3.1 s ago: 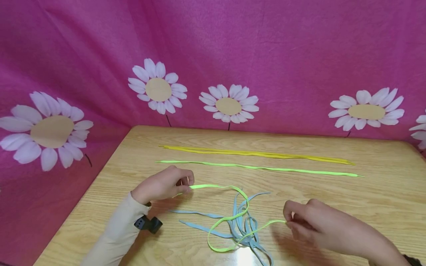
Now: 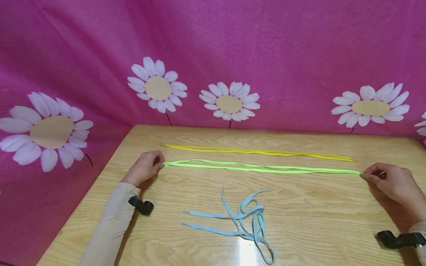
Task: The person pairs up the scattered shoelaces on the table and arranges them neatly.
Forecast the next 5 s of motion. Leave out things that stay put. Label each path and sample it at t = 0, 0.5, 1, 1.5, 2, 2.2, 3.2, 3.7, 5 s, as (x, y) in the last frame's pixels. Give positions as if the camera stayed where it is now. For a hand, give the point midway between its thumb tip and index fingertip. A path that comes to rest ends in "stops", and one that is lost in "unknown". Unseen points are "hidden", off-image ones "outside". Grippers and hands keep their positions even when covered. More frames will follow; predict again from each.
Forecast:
neon green shoelace: (261, 170) (260, 170) (259, 170) (260, 170) (253, 173) (252, 173) (253, 171) stops
neon green shoelace: (261, 166) (260, 167) (260, 166) (260, 167) (254, 165) (253, 171) (253, 169) stops
left hand: (168, 163) (165, 164) (164, 164) (167, 166) (158, 166) (157, 165) (158, 161) (158, 161) (218, 193)
right hand: (360, 173) (358, 171) (356, 171) (357, 172) (351, 176) (352, 176) (354, 176) (352, 175) (271, 197)

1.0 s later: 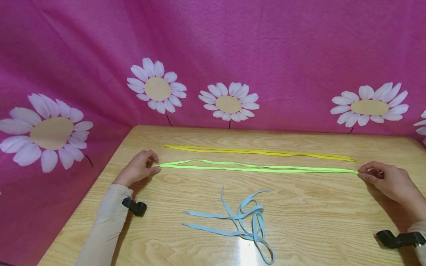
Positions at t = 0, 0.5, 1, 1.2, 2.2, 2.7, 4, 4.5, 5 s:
neon green shoelace: (260, 166) (259, 167) (254, 166) (253, 172) (253, 169) stops
left hand: (164, 164) (167, 167) (157, 166) (156, 166) (157, 162) (158, 162) (218, 193) (210, 200) (187, 200)
right hand: (355, 171) (356, 172) (350, 175) (352, 175) (353, 176) (352, 174) (271, 197) (274, 202) (300, 208)

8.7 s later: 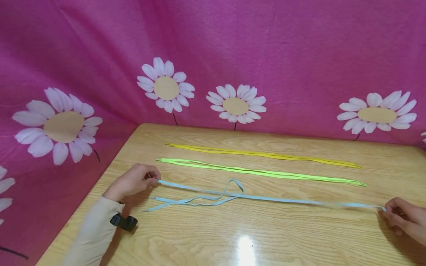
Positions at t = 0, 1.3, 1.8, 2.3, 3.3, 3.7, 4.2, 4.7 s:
light blue shoelace: (265, 199) (265, 214) (268, 194) (263, 192) (259, 190) stops
left hand: (163, 176) (157, 194) (156, 173) stops

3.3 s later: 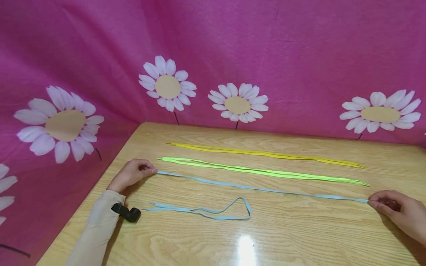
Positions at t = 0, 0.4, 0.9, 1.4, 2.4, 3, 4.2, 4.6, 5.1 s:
left hand: (161, 169) (160, 170) (159, 170) (159, 171) (158, 171) (158, 171) (157, 189) (160, 199) (162, 196)
right hand: (366, 198) (369, 199) (369, 201) (368, 201) (369, 201) (369, 202) (355, 189) (267, 217) (175, 235)

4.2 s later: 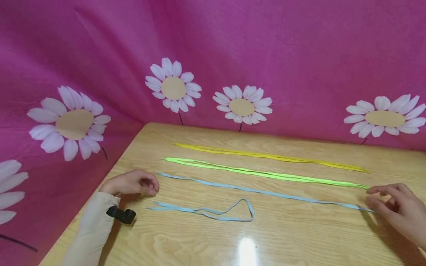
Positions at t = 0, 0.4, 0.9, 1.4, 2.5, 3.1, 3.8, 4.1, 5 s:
light blue shoelace: (220, 215) (220, 215) (220, 215) (218, 213) (218, 207) (218, 206) (234, 217) (240, 217) (259, 200)
left hand: (161, 189) (164, 198) (166, 196) (164, 195) (162, 196) (162, 196) (159, 192) (157, 189) (155, 188)
right hand: (359, 193) (271, 218) (179, 234) (179, 219) (186, 210) (187, 214) (239, 175) (304, 182) (370, 200)

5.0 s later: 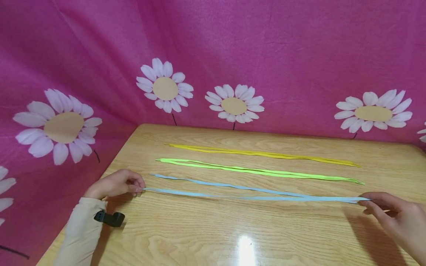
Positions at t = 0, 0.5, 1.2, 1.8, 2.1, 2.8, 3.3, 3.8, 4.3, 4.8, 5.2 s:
light blue shoelace: (253, 198) (257, 200) (259, 199) (258, 192) stops
left hand: (149, 189) (153, 178) (157, 181) (159, 178) stops
right hand: (359, 194) (370, 214) (373, 211) (369, 202) (369, 201) (371, 199) (370, 198) (366, 197) (368, 199) (369, 201) (369, 197)

